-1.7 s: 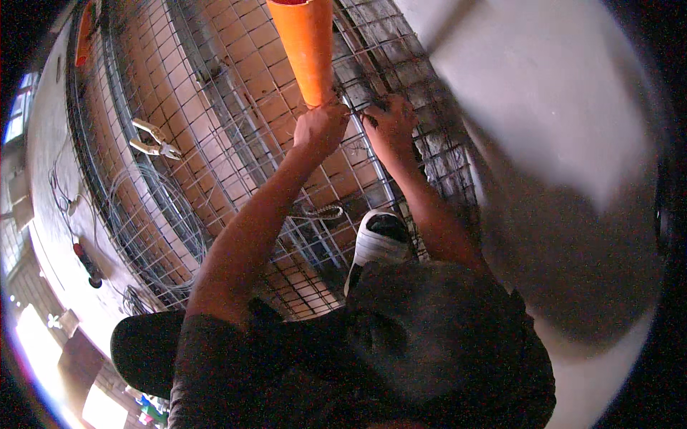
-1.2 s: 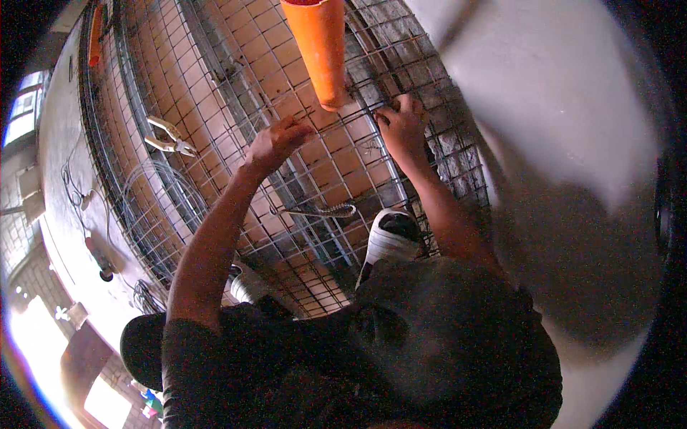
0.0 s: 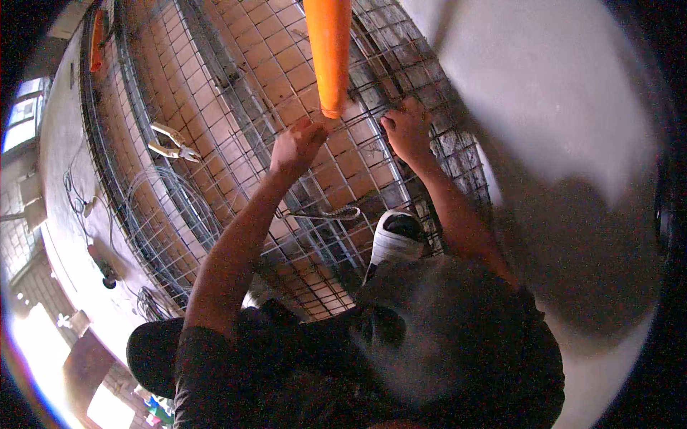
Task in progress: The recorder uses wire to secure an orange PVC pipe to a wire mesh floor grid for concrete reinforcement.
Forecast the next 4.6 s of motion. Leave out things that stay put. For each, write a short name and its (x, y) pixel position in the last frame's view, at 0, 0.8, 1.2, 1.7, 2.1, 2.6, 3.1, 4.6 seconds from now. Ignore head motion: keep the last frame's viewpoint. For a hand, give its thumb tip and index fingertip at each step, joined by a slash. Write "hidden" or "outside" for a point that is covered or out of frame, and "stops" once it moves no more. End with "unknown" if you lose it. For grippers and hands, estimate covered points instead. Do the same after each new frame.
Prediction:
piece of thin tie wire: (356, 120) (372, 114) (366, 114) (376, 115) (385, 119) (386, 117) (391, 116) (373, 115)
left hand: (326, 137)/(320, 135) (351, 129)/(345, 128) (344, 133)/(340, 130) (349, 132)/(344, 133) (353, 127)/(352, 125) (354, 125)/(348, 127) (330, 70)/(291, 52) (338, 129)/(337, 122)
right hand: (384, 121)/(389, 116) (398, 123)/(405, 119) (391, 122)/(396, 122) (407, 122)/(407, 125) (411, 126)/(410, 126) (409, 123)/(409, 120) (413, 115)/(406, 114) (410, 101)/(402, 103)

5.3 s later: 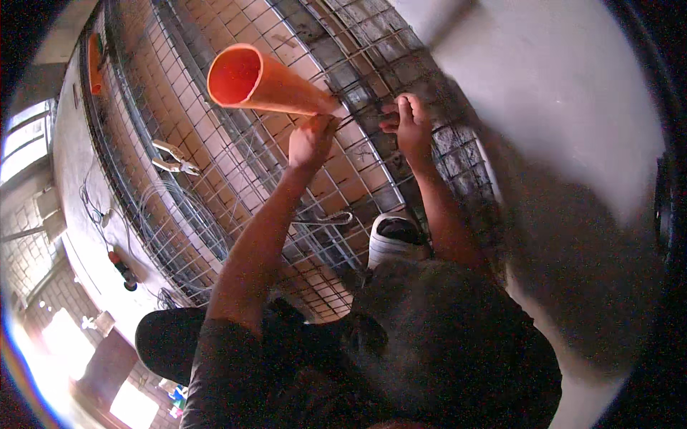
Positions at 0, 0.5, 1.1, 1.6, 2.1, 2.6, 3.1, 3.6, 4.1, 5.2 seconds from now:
orange PVC pipe: (273, 88) (273, 88) (273, 88) (273, 88) (273, 88) (273, 88) (273, 88) (273, 88) (361, 134) (299, 80)
piece of thin tie wire: (365, 116) (368, 118) (365, 119) (358, 121) (356, 117) (354, 115) (288, 108) (276, 109) (362, 83) (365, 103)
left hand: (335, 128)/(330, 127) (342, 127)/(333, 129) (331, 128)/(325, 130) (302, 134)/(291, 134) (278, 123)/(271, 121) (262, 122)/(256, 124) (261, 116)/(260, 111) (260, 115)/(257, 108) (324, 139)/(347, 100) (314, 124)/(323, 93)
right hand: (401, 100)/(397, 100) (407, 97)/(401, 99) (406, 96)/(396, 98) (418, 92)/(408, 93) (408, 82)/(402, 79) (410, 78)/(403, 80) (399, 79)/(392, 81) (388, 82)/(385, 71) (378, 69)/(379, 72) (383, 55)/(386, 75)

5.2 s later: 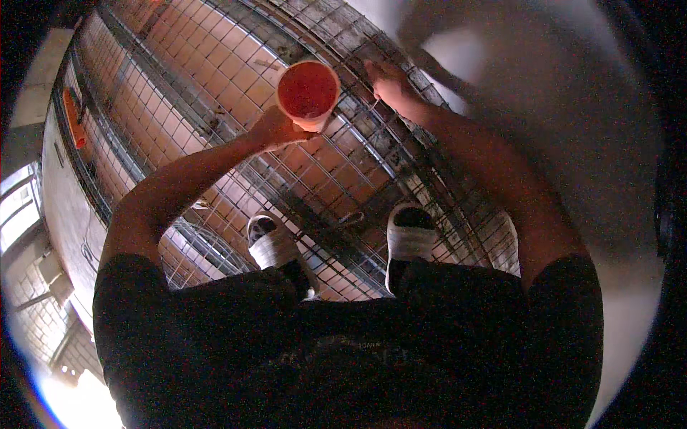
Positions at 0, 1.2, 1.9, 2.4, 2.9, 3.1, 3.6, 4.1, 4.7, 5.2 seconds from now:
orange PVC pipe: (309, 99) (275, 127) (286, 105) (297, 130) (282, 122) (275, 123) (278, 125) (270, 138) (278, 127) (298, 112)
piece of thin tie wire: (356, 109) (326, 124) (326, 126) (335, 128) (364, 109) (363, 108) (365, 115) (341, 114) (338, 116) (320, 118)
left hand: (314, 137)/(316, 107) (311, 122)/(322, 118) (306, 123)/(317, 111) (314, 108)/(325, 112) (314, 105)/(323, 113) (315, 109)/(327, 113) (313, 114)/(323, 112) (305, 133)/(314, 125) (325, 135)/(332, 122) (301, 141)/(306, 126)
right hand: (365, 62)/(371, 80) (321, 131)/(317, 138) (324, 126)/(324, 129) (333, 129)/(329, 135) (379, 91)/(377, 96) (378, 88)/(375, 104) (381, 94)/(380, 109) (351, 109)/(350, 110) (344, 118)/(350, 113) (311, 145)/(288, 92)

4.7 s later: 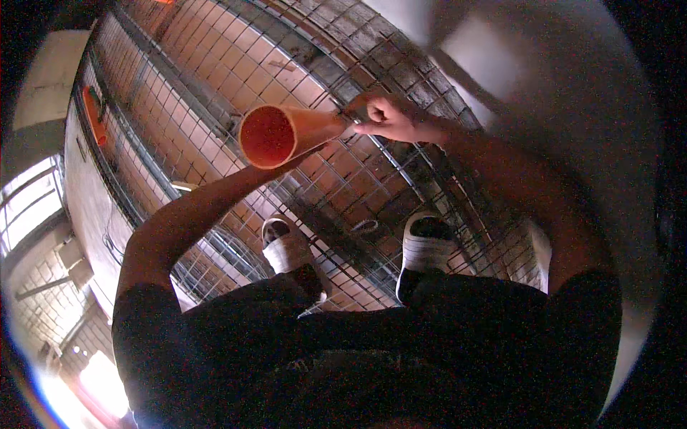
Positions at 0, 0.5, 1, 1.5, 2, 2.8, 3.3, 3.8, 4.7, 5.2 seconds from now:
orange PVC pipe: (292, 132) (308, 119) (347, 119) (349, 126) (342, 119) (326, 96) (340, 79) (330, 86) (278, 134) (278, 134)
piece of thin tie wire: (352, 121) (335, 122) (321, 124) (319, 114) (316, 105) (242, 93) (252, 96) (263, 97) (354, 104) (252, 101)
left hand: (340, 140)/(347, 127) (315, 146)/(321, 131) (313, 132)/(310, 130) (310, 137)/(303, 130) (309, 113)/(309, 102) (312, 139)/(334, 103) (312, 133)/(319, 108) (324, 137)/(329, 103) (321, 147)/(323, 119) (316, 128)/(323, 103)
right hand: (358, 125)/(364, 119) (319, 156)/(294, 101) (332, 158)/(311, 124) (329, 149)/(309, 121) (330, 148)/(308, 120) (336, 147)/(314, 107) (393, 139)/(386, 132) (363, 106)/(362, 107) (352, 82)/(360, 99) (350, 98)/(371, 102)

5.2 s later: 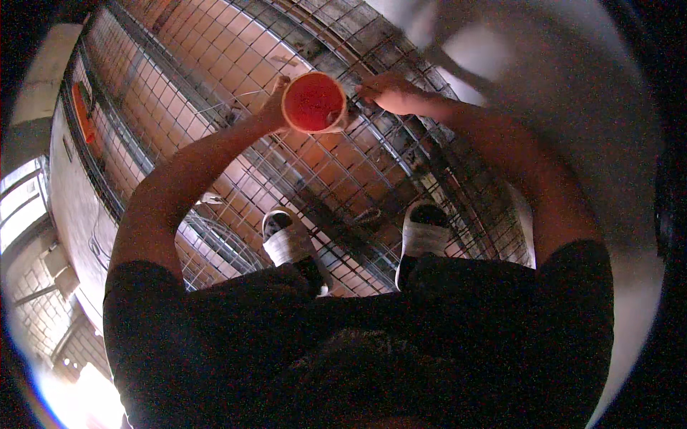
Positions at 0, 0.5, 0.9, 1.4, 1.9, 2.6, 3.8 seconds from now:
orange PVC pipe: (319, 106) (357, 108) (345, 131) (347, 105) (369, 126) (372, 104) (339, 102)
piece of thin tie wire: (258, 92) (268, 72) (262, 77) (260, 65) (253, 72) (325, 89) hidden
left hand: (319, 121)/(325, 98) (321, 113)/(325, 100) (319, 108)/(315, 98) (319, 95)/(314, 87) (324, 99)/(317, 85) (325, 97)/(313, 77) (336, 98)/(344, 76)
right hand: (354, 91)/(372, 97) (346, 98)/(353, 99) (334, 100)/(342, 106) (345, 79)/(333, 93) (367, 94)/(341, 97) (339, 91)/(338, 82) (336, 140)/(326, 106)

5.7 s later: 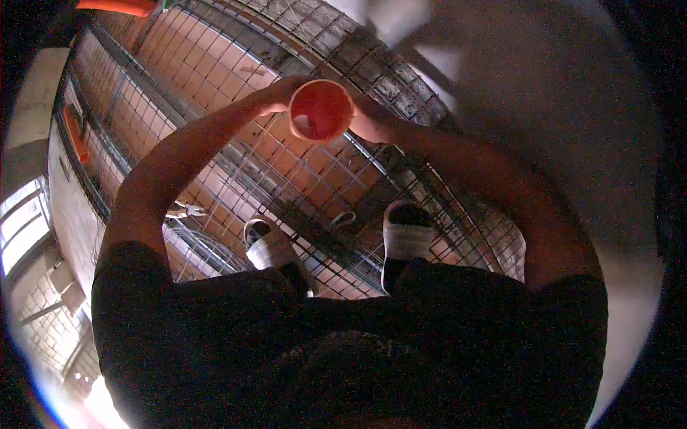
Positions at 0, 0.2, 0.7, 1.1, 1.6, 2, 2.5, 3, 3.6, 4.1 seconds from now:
orange PVC pipe: (320, 112) (325, 110) (286, 102) (271, 114) (288, 121) (288, 121) (288, 121) (285, 119) (280, 127) (274, 145)
piece of thin tie wire: hidden hidden hidden hidden (334, 107) (355, 96) (326, 78) (330, 84) (320, 83) (332, 82)
left hand: (322, 105)/(333, 91) (322, 96)/(329, 88) (313, 102)/(328, 98) (316, 115)/(334, 107) (320, 115)/(339, 103) (327, 117)/(338, 114) (312, 107)/(320, 98) (291, 130)/(303, 106) (288, 128)/(301, 114) (309, 130)/(319, 115)
right hand: (331, 115)/(327, 101) (322, 145)/(317, 112) (301, 144)/(296, 106) (298, 146)/(290, 105) (331, 127)/(325, 112) (362, 96)/(367, 97) (314, 57)/(315, 54) (314, 51)/(313, 57) (302, 51)/(303, 55) (316, 47)/(317, 51)

